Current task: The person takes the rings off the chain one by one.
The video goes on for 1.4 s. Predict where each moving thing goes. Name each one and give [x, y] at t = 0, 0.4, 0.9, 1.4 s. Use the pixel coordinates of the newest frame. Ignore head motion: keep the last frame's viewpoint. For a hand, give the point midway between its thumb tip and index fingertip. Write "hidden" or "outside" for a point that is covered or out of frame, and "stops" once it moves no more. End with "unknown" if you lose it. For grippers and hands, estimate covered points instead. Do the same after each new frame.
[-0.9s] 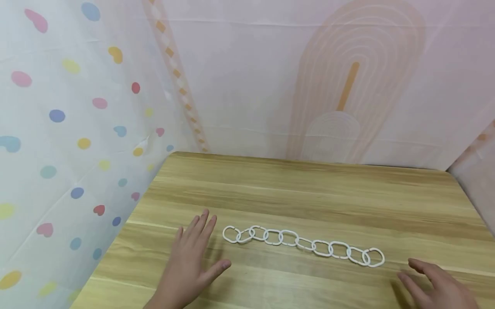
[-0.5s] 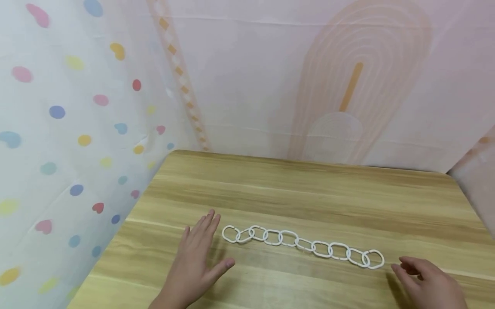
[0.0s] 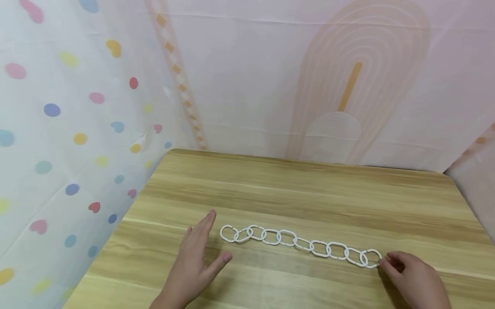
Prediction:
right hand: [368, 257] [363, 256] [363, 255] [361, 250]

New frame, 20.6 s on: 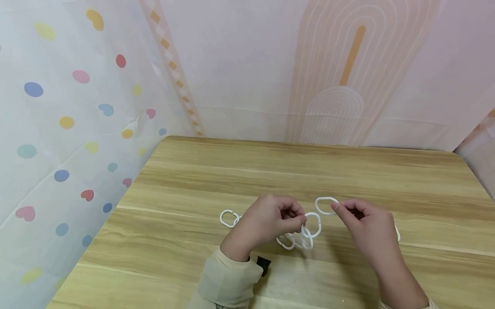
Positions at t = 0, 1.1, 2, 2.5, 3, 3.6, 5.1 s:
white plastic ring: [327, 206] [341, 208] [362, 210] [365, 210] [374, 207] [391, 209] hidden
right hand: [321, 206] [331, 210] [355, 207] [358, 209] [366, 209] [383, 213] unknown

